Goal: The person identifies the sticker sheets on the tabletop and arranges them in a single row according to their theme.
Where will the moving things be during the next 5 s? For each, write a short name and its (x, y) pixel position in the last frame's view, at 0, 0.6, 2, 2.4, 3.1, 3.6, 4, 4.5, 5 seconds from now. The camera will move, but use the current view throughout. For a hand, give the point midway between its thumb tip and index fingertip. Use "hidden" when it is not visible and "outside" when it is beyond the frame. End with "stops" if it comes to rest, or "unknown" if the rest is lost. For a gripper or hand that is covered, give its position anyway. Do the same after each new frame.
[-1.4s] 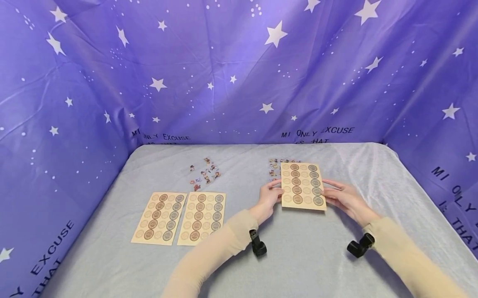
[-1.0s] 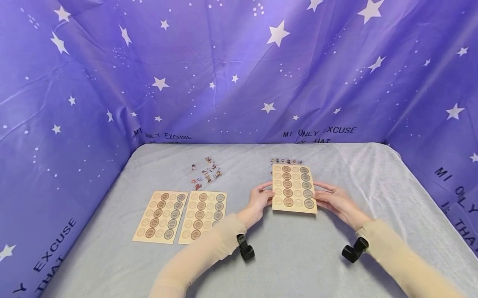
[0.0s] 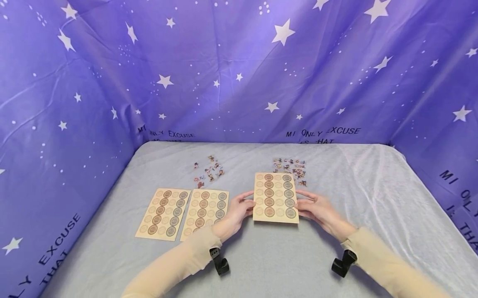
kraft sheet of round stickers: (276, 197) (264, 203) (252, 216) (251, 218) stops
left hand: (258, 199) (247, 205) (236, 217) (235, 218) (235, 221) (233, 219) (220, 210) (208, 198) (197, 186)
right hand: (299, 200) (288, 206) (277, 221) (277, 221) (276, 223) (274, 222) (270, 214) (255, 199) (245, 181)

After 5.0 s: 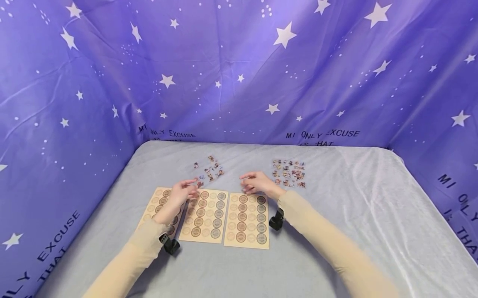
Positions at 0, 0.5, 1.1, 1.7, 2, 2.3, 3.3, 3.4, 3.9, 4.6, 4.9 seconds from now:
clear sheet with a few cartoon stickers: (206, 171) (206, 171) (206, 171) (206, 171) (206, 171) (206, 171) (207, 172) (208, 171) (214, 172) (222, 178) (229, 181)
left hand: (197, 185) (192, 179) (189, 178) (187, 176) (188, 176) (190, 175) (192, 173) (192, 172) (197, 173) (206, 180) (212, 183)
right hand: (244, 181) (234, 174) (229, 168) (226, 169) (225, 171) (225, 172) (228, 168) (229, 168) (233, 172) (243, 181) (247, 184)

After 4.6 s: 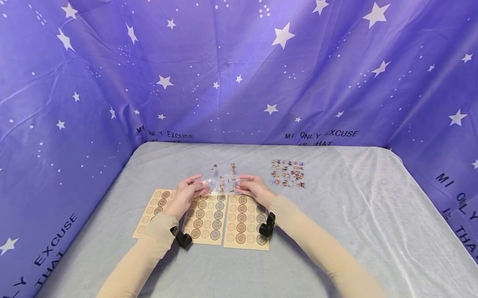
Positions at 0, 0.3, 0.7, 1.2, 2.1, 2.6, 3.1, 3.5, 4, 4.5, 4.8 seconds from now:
clear sheet with a few cartoon stickers: (221, 179) (228, 182) (237, 185) (250, 191) (272, 200) (284, 206) (292, 214) (295, 217) (295, 219) stops
left hand: (205, 181) (210, 184) (220, 187) (234, 191) (257, 199) (268, 205) (277, 211) (279, 214) (279, 217) (278, 218) (274, 215)
right hand: (241, 181) (246, 185) (256, 188) (272, 192) (296, 202) (307, 210) (316, 217) (319, 220) (321, 220) stops

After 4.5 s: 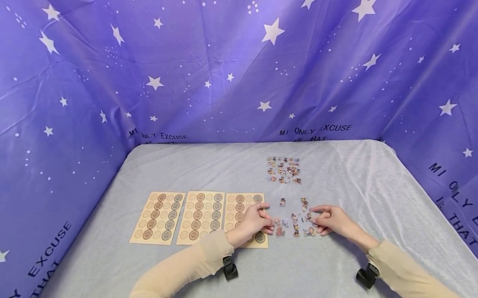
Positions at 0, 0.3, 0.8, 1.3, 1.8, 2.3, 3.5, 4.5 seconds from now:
left hand: (275, 215) (271, 212) (268, 199) (268, 189) (268, 179) (271, 173) stops
right hand: (317, 217) (320, 218) (322, 205) (321, 193) (316, 184) (312, 176) (305, 170) (304, 171)

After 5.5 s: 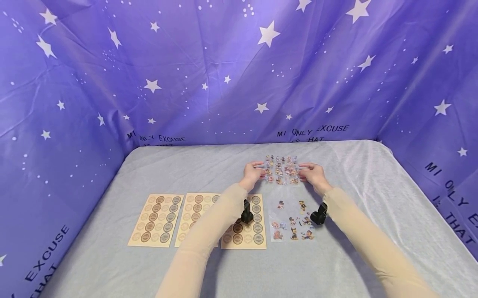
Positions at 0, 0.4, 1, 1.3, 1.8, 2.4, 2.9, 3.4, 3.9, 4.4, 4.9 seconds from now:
clear sheet full of cartoon stickers: (282, 170) (284, 171) (290, 177) (295, 182) (305, 187) (316, 195) (326, 202) (331, 207) (335, 212) (337, 214) (338, 216)
left hand: (268, 168) (269, 169) (275, 176) (280, 179) (290, 185) (302, 194) (312, 202) (317, 208) (321, 212) stops
right hand: (304, 169) (307, 171) (315, 177) (320, 181) (331, 186) (345, 193) (355, 201) unknown

